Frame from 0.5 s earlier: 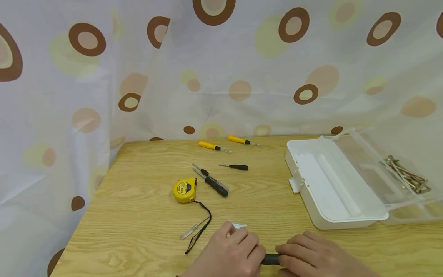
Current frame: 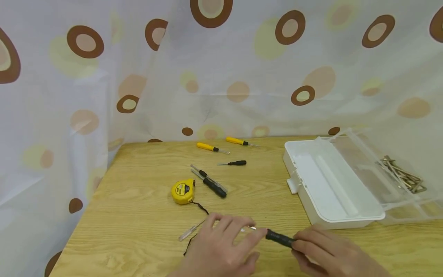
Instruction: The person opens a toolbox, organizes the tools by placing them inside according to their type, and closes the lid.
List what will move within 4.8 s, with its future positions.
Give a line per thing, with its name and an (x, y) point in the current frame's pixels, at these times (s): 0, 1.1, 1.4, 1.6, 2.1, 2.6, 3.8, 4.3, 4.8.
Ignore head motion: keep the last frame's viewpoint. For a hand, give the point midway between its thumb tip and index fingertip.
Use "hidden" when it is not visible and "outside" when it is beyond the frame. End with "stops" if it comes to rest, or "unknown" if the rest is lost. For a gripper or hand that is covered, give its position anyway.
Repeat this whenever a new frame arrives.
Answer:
large black-handled screwdriver: (276, 237) (365, 178) (355, 180) stops
large black-handled screwdriver: (211, 185) (211, 185) (209, 183) (211, 183) (220, 200) (227, 206) (280, 248) (304, 212) (364, 168)
clear-handled tester screwdriver: (220, 185) (220, 185) (220, 185) (220, 185) (225, 182) (239, 182) stops
left hand: (262, 234) (223, 216) (230, 197) (230, 198) (226, 215) (222, 212) (272, 251) (265, 234) (225, 224)
right hand: (296, 246) (376, 186) (364, 182) (369, 182) (363, 189) (351, 194) (290, 252) (317, 219) (366, 169)

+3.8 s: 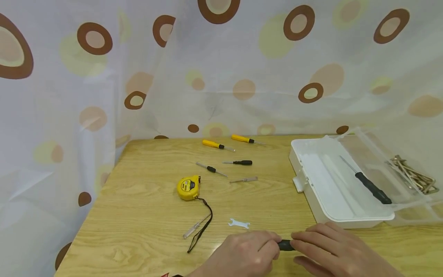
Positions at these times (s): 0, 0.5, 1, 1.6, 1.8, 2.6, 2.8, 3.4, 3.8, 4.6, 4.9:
large black-handled screwdriver: (285, 245) (311, 211) (374, 167) (362, 169) (364, 168) (359, 167) stops
clear-handled tester screwdriver: (245, 180) (245, 180) (245, 180) (245, 180) (245, 180) (245, 194) (242, 205) (263, 218) (287, 243) (363, 191) (382, 178)
left hand: (277, 249) (270, 232) (230, 221) (230, 216) (235, 202) (242, 198) (244, 200) (260, 216) (284, 238) (240, 221) (234, 212)
right hand: (295, 250) (324, 218) (375, 168) (370, 175) (369, 176) (365, 175) (350, 180) (312, 218) (298, 248) unknown

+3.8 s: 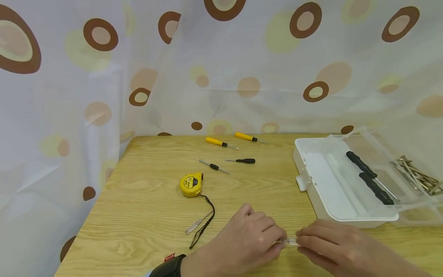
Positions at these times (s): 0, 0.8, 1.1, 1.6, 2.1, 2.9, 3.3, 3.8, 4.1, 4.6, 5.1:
clear-handled tester screwdriver: (289, 242) (368, 192) (388, 179) hidden hidden hidden hidden hidden hidden hidden hidden
thin metal screwdriver with black grip: (214, 167) (214, 167) (214, 167) (216, 168) (218, 172) (279, 229) (295, 242) (295, 242) (332, 207) (381, 174) (376, 177)
left hand: (286, 237) (243, 219) (236, 210) (221, 167) (219, 172) (270, 223) (287, 236) (288, 235) (253, 218) (223, 217) (227, 218)

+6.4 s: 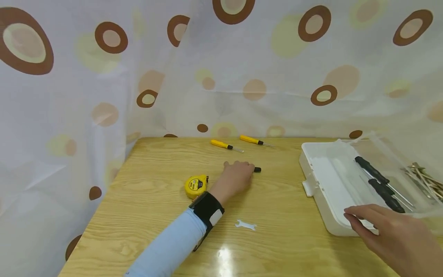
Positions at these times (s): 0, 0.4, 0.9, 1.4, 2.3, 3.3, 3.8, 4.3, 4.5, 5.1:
small black screwdriver: (255, 169) (248, 185) (248, 196) (254, 220) (292, 258) (345, 207) (397, 180) (394, 191) (396, 192) (398, 194)
left hand: (255, 173) (250, 180) (247, 193) (252, 218) (290, 251) (230, 230) (223, 230) (224, 232) (228, 229) (236, 169)
right hand: (347, 216) (344, 222) (341, 223) (325, 235) (301, 264) (351, 215) (395, 180) (385, 182) (382, 193) (342, 224)

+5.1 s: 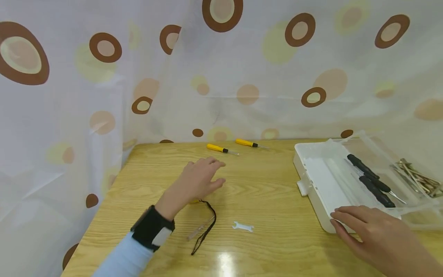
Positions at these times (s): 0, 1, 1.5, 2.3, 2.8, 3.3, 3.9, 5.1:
yellow-handled screwdriver: (221, 149) (221, 156) (230, 175) (248, 221) (251, 245) (271, 261) (276, 259) hidden
left hand: (231, 171) (224, 154) (231, 165) (241, 223) (245, 244) (264, 254) (272, 253) (226, 235)
right hand: (333, 219) (325, 236) (322, 238) (308, 238) (290, 251) (285, 268) (286, 271) unknown

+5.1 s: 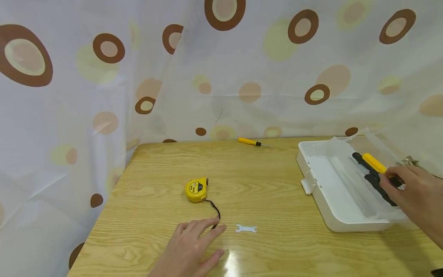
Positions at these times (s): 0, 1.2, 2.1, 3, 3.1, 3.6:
yellow-handled screwdriver: (253, 142) (253, 142) (253, 142) (255, 142) (255, 142) (250, 159)
left hand: (230, 234) (232, 236) (255, 172) (259, 144) (260, 144) (254, 155)

